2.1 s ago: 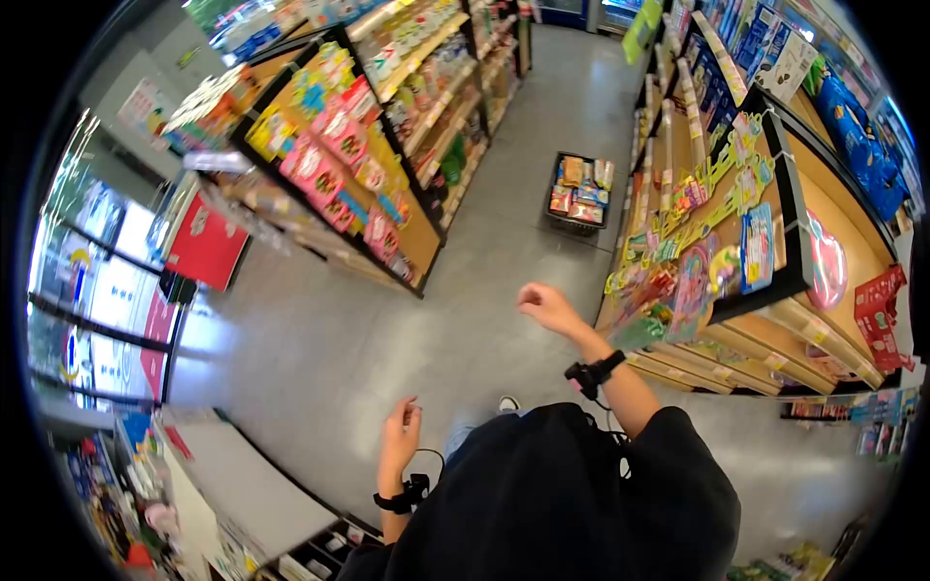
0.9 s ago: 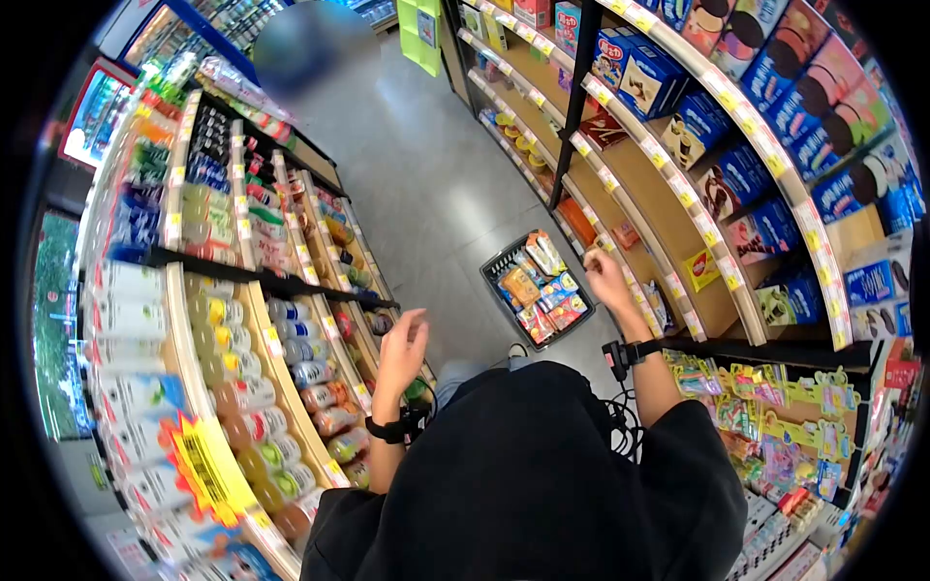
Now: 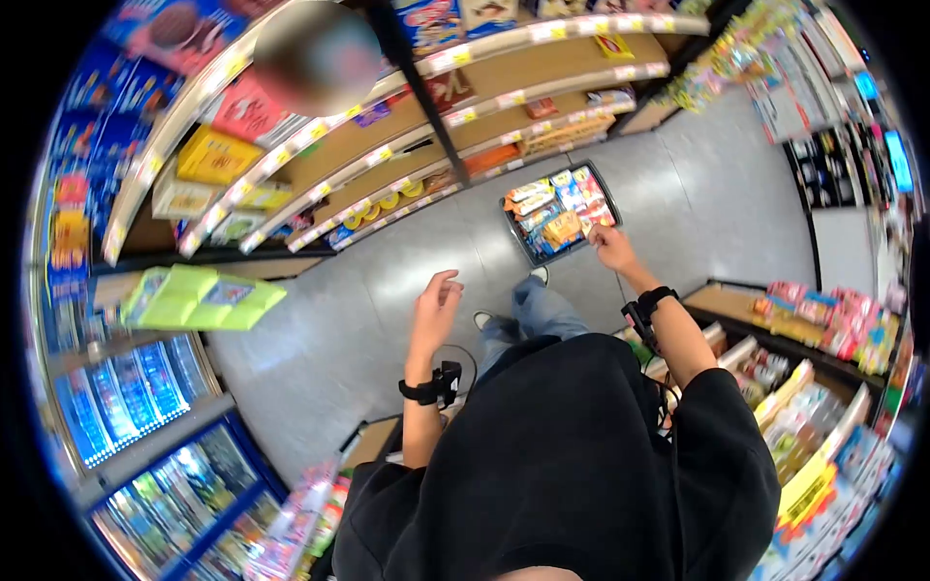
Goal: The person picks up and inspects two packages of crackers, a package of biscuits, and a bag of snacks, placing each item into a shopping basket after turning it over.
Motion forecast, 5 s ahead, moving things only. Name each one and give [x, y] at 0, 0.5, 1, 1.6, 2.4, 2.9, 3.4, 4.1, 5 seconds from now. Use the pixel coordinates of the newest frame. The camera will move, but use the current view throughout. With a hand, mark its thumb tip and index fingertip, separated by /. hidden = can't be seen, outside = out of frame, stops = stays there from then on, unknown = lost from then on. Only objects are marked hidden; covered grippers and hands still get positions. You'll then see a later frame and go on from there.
yellow and white cracker pack: hidden hidden [473, 109] [452, 95] [529, 153] [711, 178] [719, 184] [741, 139] [726, 196]
left hand: [454, 290]/[455, 275] [492, 250]/[496, 244] [479, 127]/[474, 127] [459, 96]/[440, 98] [515, 160]/[499, 157] [649, 212]/[679, 150] [683, 195]/[680, 160] [698, 173]/[699, 120] [701, 211]/[681, 76]
right hand: [603, 244]/[593, 242] [590, 286]/[586, 285] [509, 290]/[508, 284] [502, 288]/[501, 279] [565, 263]/[563, 256] [717, 200]/[725, 170] [736, 168]/[739, 128] [738, 186]/[718, 147] [751, 217]/[666, 215]

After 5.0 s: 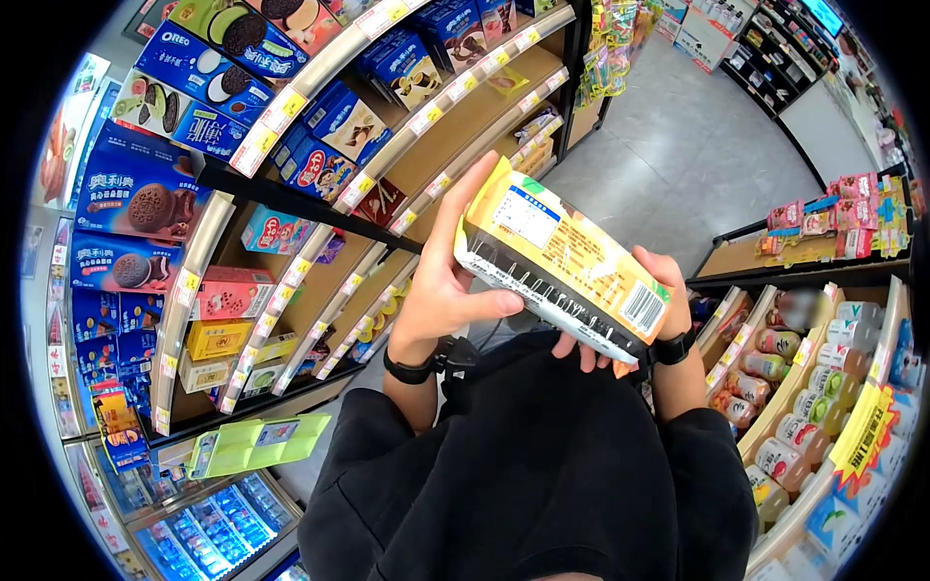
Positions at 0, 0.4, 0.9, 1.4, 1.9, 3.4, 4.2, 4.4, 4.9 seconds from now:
yellow and white cracker pack: [564, 264] [565, 283] [578, 276] [513, 243] [413, 213] [411, 200] [411, 200] [411, 200] hidden
yellow and white cracker pack: [505, 245] [505, 245] [505, 245] [505, 245] [505, 245] [505, 245] [502, 245] [497, 247] [531, 222]
yellow and white cracker pack: [515, 255] [515, 255] [515, 255] [515, 255] [515, 255] [515, 255] [523, 256] [525, 254] [558, 236]
left hand: [530, 303]/[482, 157] [526, 325]/[483, 171] [537, 302]/[497, 183] [510, 265]/[512, 269] [415, 216]/[410, 216] [459, 225]/[458, 214] [500, 256]/[491, 250] [496, 256]/[486, 252] [514, 242]/[512, 228]
right hand: [639, 238]/[552, 282] [639, 246]/[562, 286] [635, 263]/[579, 275] [508, 284]/[531, 255] [493, 309]/[495, 298] [507, 266]/[507, 257] [511, 269]/[514, 260] [514, 266]/[518, 258] [556, 252]/[552, 248]

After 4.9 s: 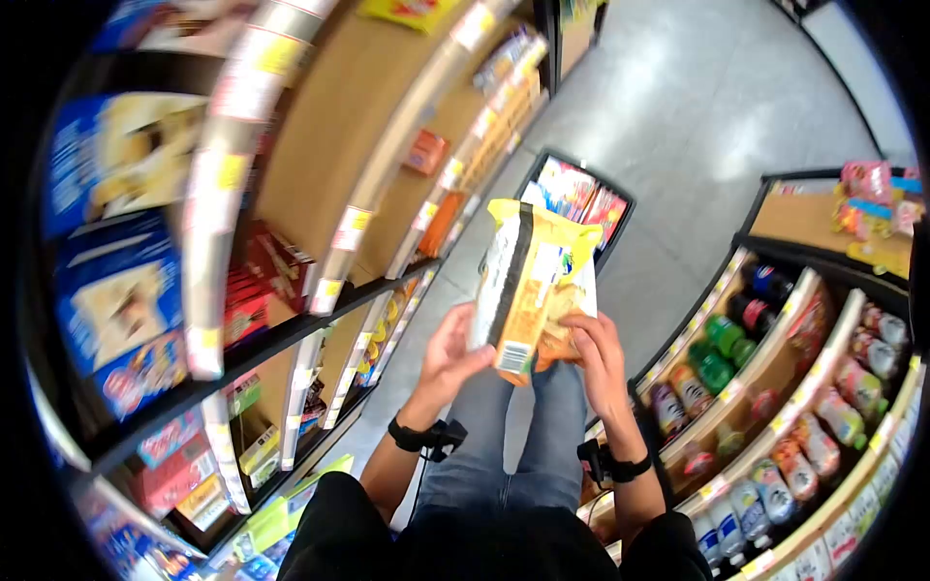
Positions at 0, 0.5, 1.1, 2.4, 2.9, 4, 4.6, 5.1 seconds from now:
yellow and white cracker pack: [520, 290] hidden hidden [459, 379] [366, 232] [355, 231] [349, 231] [371, 233]
yellow and white cracker pack: [575, 290] hidden hidden [578, 380] [529, 350] [530, 338] [534, 344] [529, 326]

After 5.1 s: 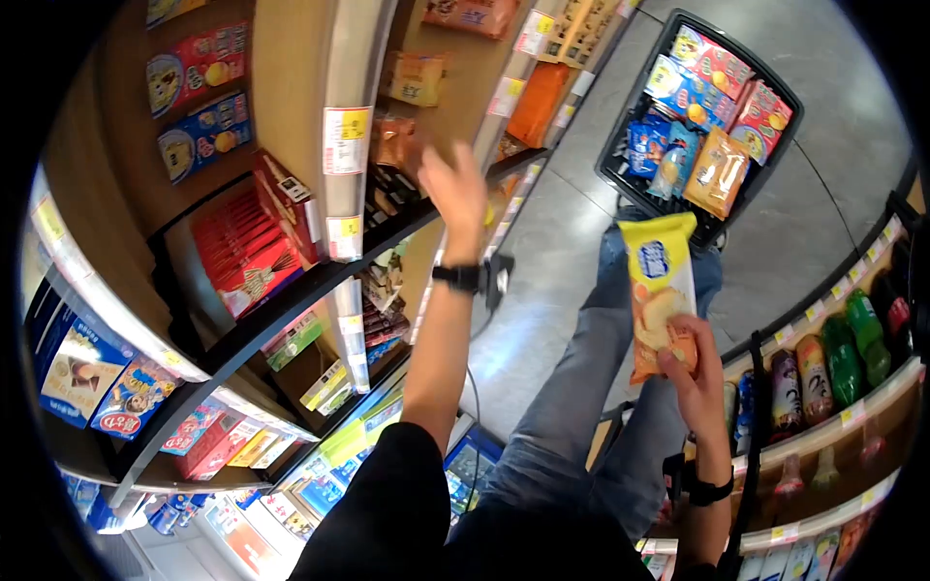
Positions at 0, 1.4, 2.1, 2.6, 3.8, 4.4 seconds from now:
yellow and white cracker pack: [661, 295] [601, 287] [615, 290] [608, 288] [432, 147] [430, 152]
left hand: [456, 143]/[425, 136] [555, 259]/[614, 242] [572, 301]/[618, 216] [568, 305]/[612, 216] [502, 283]/[530, 271] [489, 280]/[513, 270]
right hand: [666, 352]/[675, 328] [640, 367]/[637, 344] [654, 371]/[664, 367] [654, 368]/[661, 369] [441, 140]/[453, 117] [445, 117]/[444, 95]

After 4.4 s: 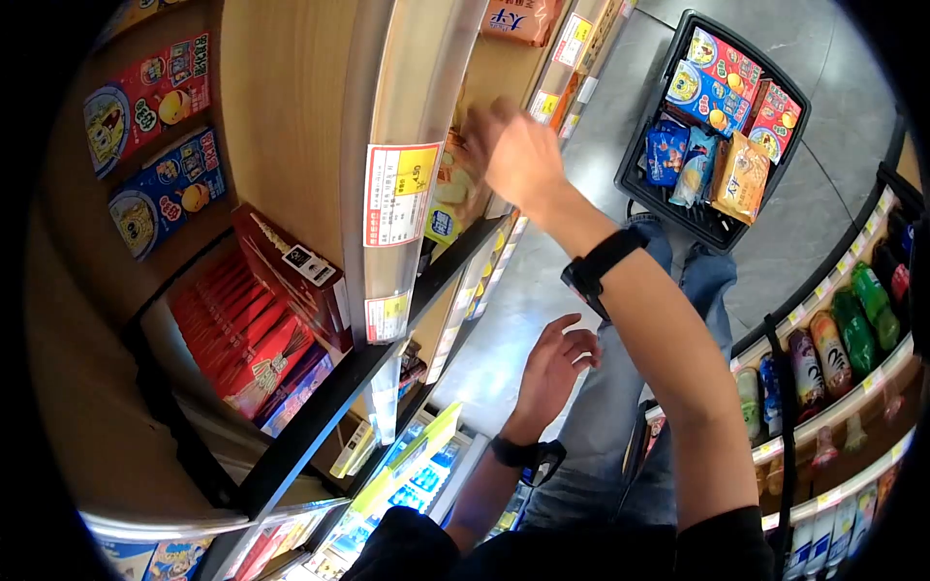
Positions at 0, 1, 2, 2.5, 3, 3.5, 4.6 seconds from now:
orange soda biscuit pack: hidden [465, 83] [564, 154] [722, 309] [742, 364] [739, 349] [675, 265]
left hand: [556, 334]/[577, 317] [575, 344]/[594, 325] [590, 320]/[600, 294] [705, 316]/[692, 258] [749, 436]/[744, 263] [674, 329]/[727, 302] [699, 260]/[677, 225]
right hand: [479, 144]/[474, 116] [491, 90]/[491, 57] [623, 193]/[630, 147] [741, 383]/[748, 391] [745, 439]/[822, 327] [730, 464]/[814, 352] [711, 387]/[752, 305]

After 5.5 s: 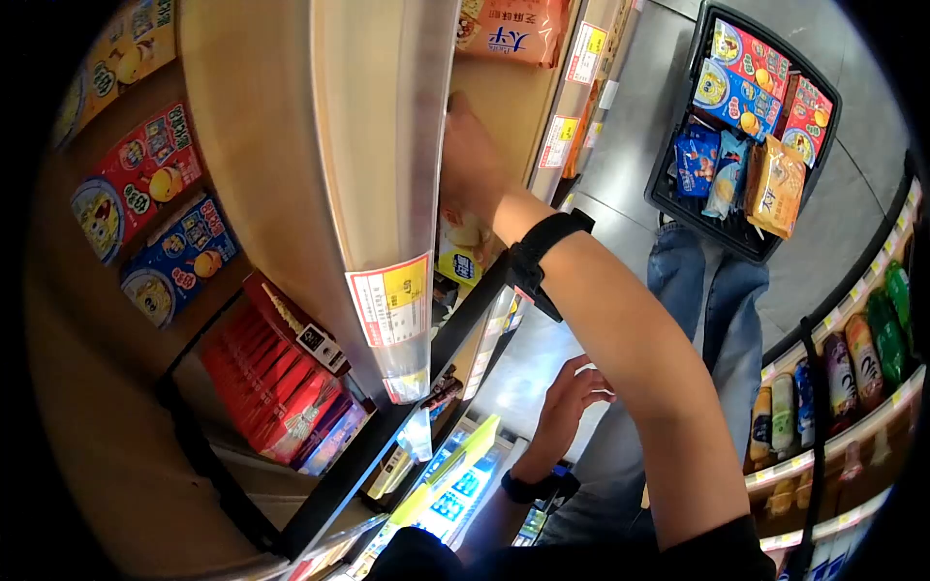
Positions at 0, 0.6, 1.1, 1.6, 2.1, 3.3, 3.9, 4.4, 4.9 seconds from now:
orange soda biscuit pack: [540, 195] [415, 136] stops
orange soda biscuit pack: [776, 186] [776, 186] [793, 198] [816, 338] [826, 323] [834, 321] [826, 322] [781, 320] [574, 167]
left hand: [583, 371]/[597, 355] [622, 373]/[634, 360] [721, 366]/[723, 345] [812, 358]/[795, 278] [831, 339]/[790, 242] [808, 355]/[794, 284] [797, 353]/[781, 280] [728, 391]/[756, 340] [620, 378]/[621, 354]
right hand: [429, 147]/[415, 107] [714, 217]/[730, 186] [795, 229]/[809, 204] [876, 302]/[824, 324] [881, 351]/[860, 302] [803, 404]/[815, 331] [797, 403]/[807, 331] [859, 255]/[804, 255] [597, 208]/[600, 148]

